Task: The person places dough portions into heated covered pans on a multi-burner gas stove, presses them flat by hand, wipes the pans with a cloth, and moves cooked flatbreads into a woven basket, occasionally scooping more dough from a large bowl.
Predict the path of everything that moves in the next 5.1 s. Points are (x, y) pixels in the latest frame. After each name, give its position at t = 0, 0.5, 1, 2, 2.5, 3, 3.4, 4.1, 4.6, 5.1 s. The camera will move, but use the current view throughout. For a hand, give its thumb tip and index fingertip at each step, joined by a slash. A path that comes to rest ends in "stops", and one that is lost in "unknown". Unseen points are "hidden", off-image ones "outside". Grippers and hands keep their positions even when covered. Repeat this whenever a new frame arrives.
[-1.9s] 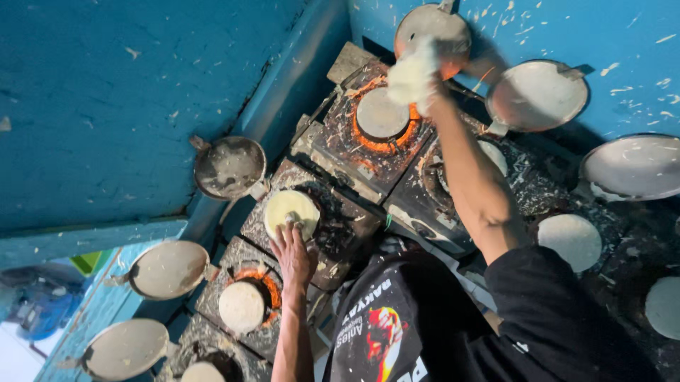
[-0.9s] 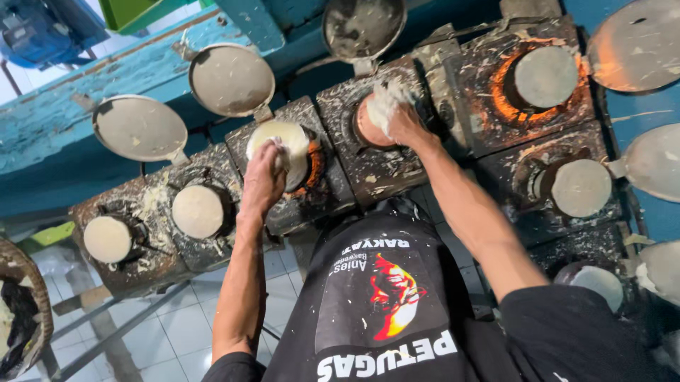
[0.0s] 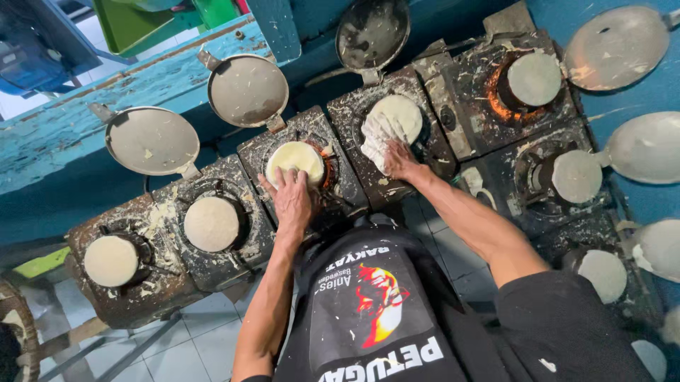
lump of sticky white dough: (387, 129) (399, 115) (446, 69) (458, 127) (317, 170) (302, 167) (289, 183) (301, 155) (311, 148) (344, 159)
stack of thin pale flatbreads: (294, 167) (292, 169) (289, 170) (291, 163) (189, 199) (210, 218) stops
left hand: (309, 188)/(301, 173) (314, 204)/(299, 180) (312, 205)/(297, 182) (295, 182)/(283, 170) (210, 226)/(195, 210) (234, 245)/(218, 233) (224, 233)/(210, 222) (234, 229)/(216, 222) (232, 253)/(219, 231) (217, 261)/(212, 234)
right hand: (375, 143)/(372, 118) (382, 111)/(386, 94) (454, 55)/(433, 65) (480, 96)/(447, 97) (314, 177)/(306, 174) (293, 185)/(283, 159) (275, 195)/(275, 167) (290, 160)/(294, 134) (303, 151)/(301, 137) (360, 142)/(335, 141)

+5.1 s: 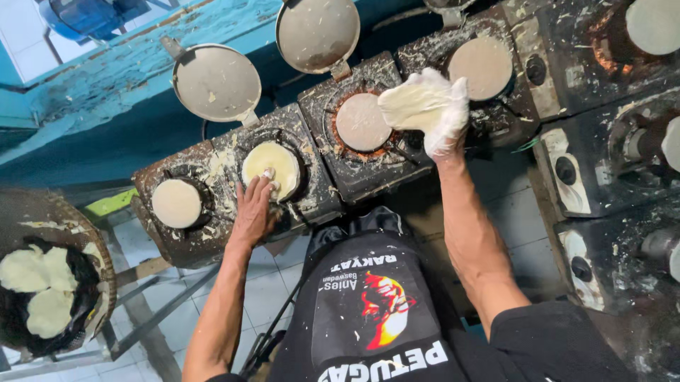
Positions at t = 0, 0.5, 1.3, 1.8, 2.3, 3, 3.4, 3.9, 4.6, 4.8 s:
lump of sticky white dough: (427, 106) (428, 205) (344, 282) (337, 276) (329, 280) (295, 252) (304, 182) (287, 169) (277, 169) (292, 158)
stack of thin pale flatbreads: (271, 171) (273, 170) (284, 169) (280, 168) (227, 152) (175, 200) (172, 205) stops
left hand: (275, 212)/(273, 184) (273, 202)/(273, 176) (270, 190)/(281, 173) (277, 188)/(280, 182) (202, 164)/(212, 154) (183, 228)/(178, 213) (178, 237)/(175, 218) (221, 227)/(233, 211) (295, 228)/(304, 217) (298, 223)/(304, 212)
right hand: (451, 86)/(417, 85) (448, 181)/(418, 172) (361, 272)/(342, 247) (352, 265)/(337, 238) (339, 273)/(321, 248) (308, 234)/(285, 225) (290, 186)/(288, 181) (279, 185)/(278, 167) (271, 170)/(269, 154) (279, 168)/(281, 152)

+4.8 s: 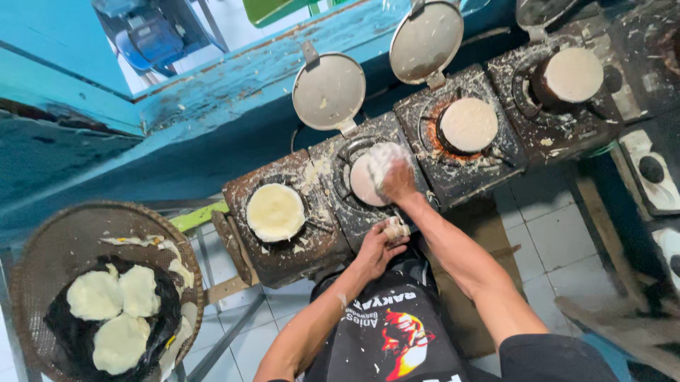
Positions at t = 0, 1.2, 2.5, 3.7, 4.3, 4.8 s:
lump of sticky white dough: (387, 166) (406, 155) (456, 183) (337, 249) (310, 272) (338, 226)
stack of thin pale flatbreads: (275, 212) (275, 212) (270, 210) (76, 298) (93, 296) (97, 297)
left hand: (394, 229)/(396, 220) (369, 240)/(360, 229) (288, 230)/(275, 215) (56, 319)/(49, 305) (81, 310)/(44, 315) (123, 290)/(111, 282)
right hand: (374, 175)/(374, 161) (410, 124)/(391, 138) (458, 153)/(423, 174) (339, 217)/(315, 221) (305, 259)/(293, 250) (324, 209)/(315, 210)

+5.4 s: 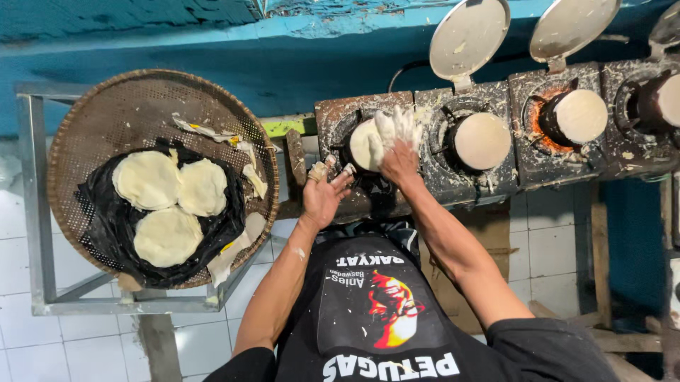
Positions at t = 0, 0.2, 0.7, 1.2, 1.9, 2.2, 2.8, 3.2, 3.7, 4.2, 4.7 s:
lump of sticky white dough: (387, 134) (369, 150) (355, 146) (436, 151) (532, 279) (598, 376) outside outside outside outside outside
left hand: (315, 167)/(334, 157) (312, 169)/(333, 157) (311, 171)/(333, 160) (317, 175)/(338, 166) (449, 245)/(453, 234) (519, 274)/(524, 268) (606, 332)/(607, 336) outside outside outside outside
right hand: (368, 149)/(376, 140) (350, 164)/(351, 147) (360, 144)/(359, 125) (454, 130)/(438, 120) (562, 266)/(534, 253) (624, 371)/(604, 347) outside outside outside outside outside

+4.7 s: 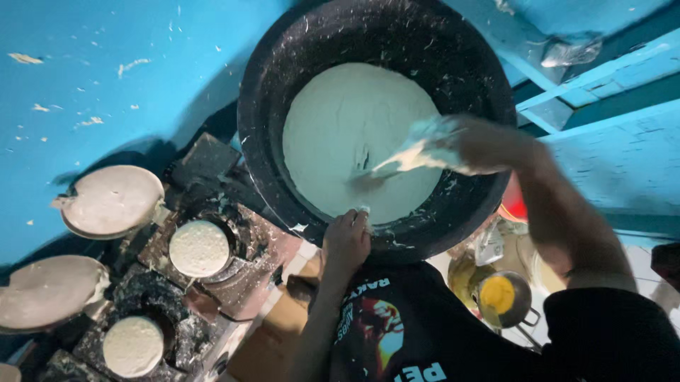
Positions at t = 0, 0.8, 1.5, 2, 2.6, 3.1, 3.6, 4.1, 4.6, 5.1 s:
lump of sticky white dough: (427, 151) (412, 136) (406, 178) (292, 207) (190, 243) (188, 239) (203, 224) (196, 235) (209, 198) (223, 253)
stack of thin pale flatbreads: (199, 248) (199, 248) (194, 244) (126, 336) (133, 336) (140, 328) (138, 331) (136, 334) (138, 333) (140, 331)
left hand: (366, 232)/(365, 211) (307, 239)/(300, 226) (189, 243)/(156, 230) (116, 352)/(86, 354) (138, 351)/(101, 366) (177, 324)/(149, 322) (176, 325)/(146, 326) (160, 336)/(147, 333) (173, 313)/(146, 325) (178, 322)/(145, 326)
right hand: (438, 166)/(422, 159) (429, 114)/(407, 110) (414, 169)/(403, 157) (274, 197)/(269, 180) (184, 272)/(185, 264) (184, 266)/(186, 251) (199, 239)/(202, 223) (195, 242)/(193, 226) (202, 165)/(189, 188) (207, 228)/(194, 251)

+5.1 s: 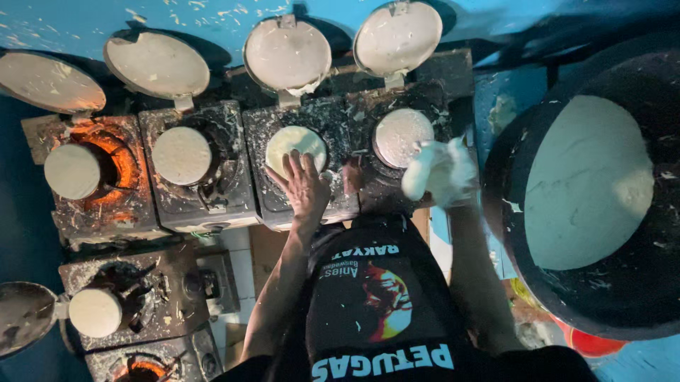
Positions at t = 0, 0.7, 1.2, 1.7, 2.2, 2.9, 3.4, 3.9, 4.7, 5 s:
lump of sticky white dough: (439, 172) (297, 134) (319, 129) (288, 146) (296, 140) (359, 133) (346, 163) (318, 153) (204, 147) (204, 123)
stack of thin pale flatbreads: (295, 153) (176, 150) (185, 151) (187, 149) (189, 150) (178, 150) (176, 149) (89, 172) (84, 311) (99, 305)
left hand: (326, 175)/(306, 155) (192, 158)/(182, 142) (191, 181)/(195, 160) (196, 173)/(195, 154) (196, 186)/(198, 158) (214, 157)/(185, 142) (219, 162)/(185, 140) (75, 197)/(72, 181) (111, 318)/(93, 312) (134, 319)/(113, 309)
right hand: (452, 143)/(417, 148) (280, 144)/(280, 129) (311, 137)/(311, 115) (295, 140)/(282, 130) (308, 123)/(289, 125) (384, 106)/(348, 112) (346, 136)/(327, 139) (301, 137)/(293, 142) (211, 175)/(209, 163) (204, 140)/(206, 128)

